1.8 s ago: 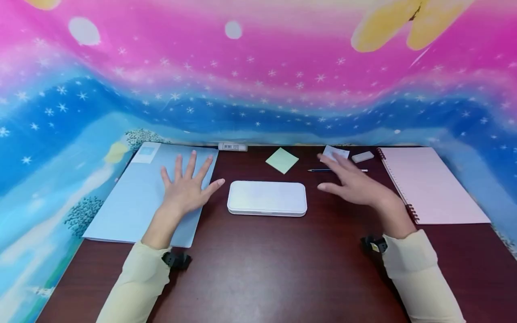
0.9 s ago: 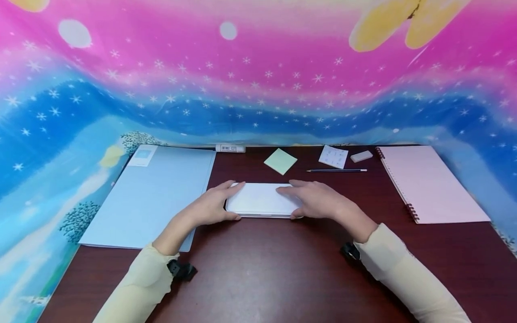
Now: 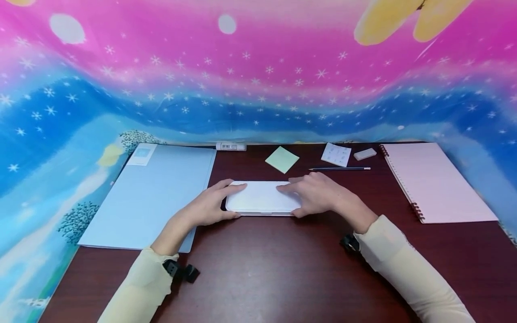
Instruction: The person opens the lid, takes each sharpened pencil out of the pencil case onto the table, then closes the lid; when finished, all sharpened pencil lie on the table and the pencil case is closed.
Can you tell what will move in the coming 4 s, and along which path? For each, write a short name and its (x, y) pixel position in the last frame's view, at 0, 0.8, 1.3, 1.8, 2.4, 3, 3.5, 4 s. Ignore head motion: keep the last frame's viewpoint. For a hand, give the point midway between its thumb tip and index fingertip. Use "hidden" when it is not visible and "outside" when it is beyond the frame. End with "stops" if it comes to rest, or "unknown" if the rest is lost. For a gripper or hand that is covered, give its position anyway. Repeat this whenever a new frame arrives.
white pencil case: (263, 198) (267, 188) stops
right hand: (279, 199) (282, 155) (277, 161) (278, 179) (284, 186) (284, 204) (287, 202) (298, 190)

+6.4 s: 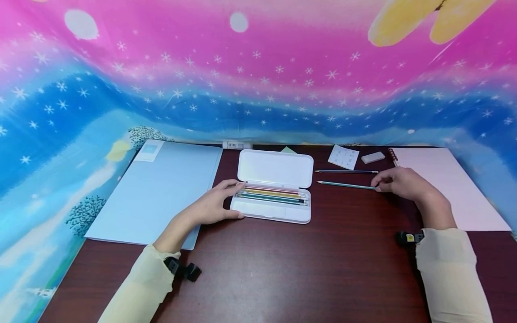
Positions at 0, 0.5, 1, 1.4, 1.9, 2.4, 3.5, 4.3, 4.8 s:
teal pencil: hidden hidden hidden hidden (272, 198) (273, 197) (311, 181) (341, 177) (353, 178)
right hand: (370, 187) (356, 175) (303, 191) (285, 203) (285, 202) (287, 202) (331, 182) (360, 180) (370, 181)

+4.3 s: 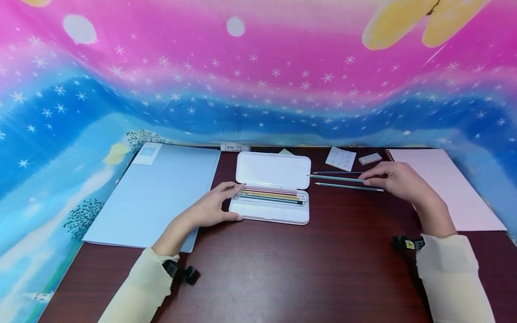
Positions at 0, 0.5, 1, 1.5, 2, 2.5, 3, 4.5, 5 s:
teal pencil: (338, 179) (350, 179) (353, 184) (353, 188) (351, 183) (348, 182) stops
right hand: (357, 181) (367, 182) (370, 185) (369, 187) (367, 182) (360, 179) (360, 180) (280, 197) (280, 196)

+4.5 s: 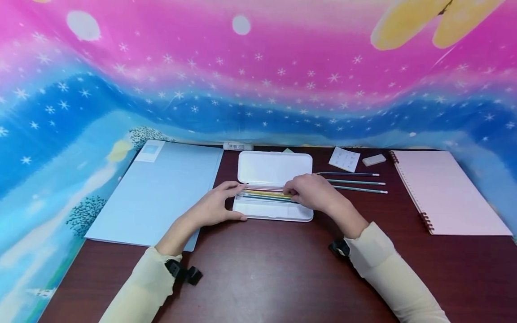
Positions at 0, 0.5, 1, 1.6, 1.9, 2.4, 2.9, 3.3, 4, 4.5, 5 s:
yellow pencil: (273, 192) (274, 192) (301, 179) (339, 178) (350, 183) (358, 192) (358, 189) (356, 186) stops
right hand: (283, 197) (283, 196) (306, 180) (344, 178) (358, 185) (364, 193) (365, 191) (361, 187) (315, 180) (291, 197) (288, 199)

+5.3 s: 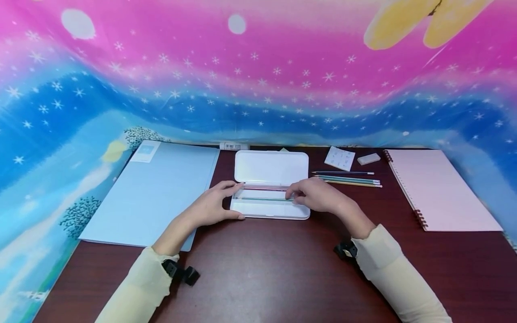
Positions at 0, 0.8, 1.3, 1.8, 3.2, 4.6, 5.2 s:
teal pencil: (271, 198) (289, 186) (305, 179) (313, 178) (345, 178) stops
right hand: (284, 200) (308, 186) (323, 179) (332, 177) (361, 182) (348, 176) (297, 184)

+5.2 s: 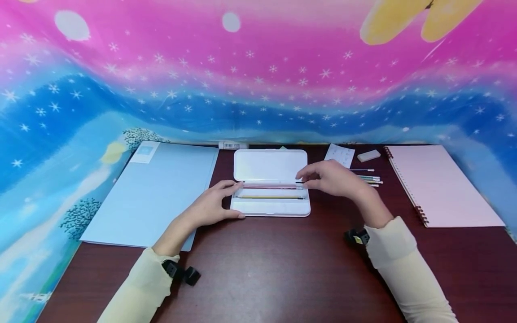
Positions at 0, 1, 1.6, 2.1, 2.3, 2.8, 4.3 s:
yellow pencil: (270, 197) (270, 197) (291, 187) (326, 181) (334, 180) (343, 178) (346, 187)
right hand: (296, 182) (285, 198) (310, 186) (341, 182) (348, 181) (358, 179) (363, 187)

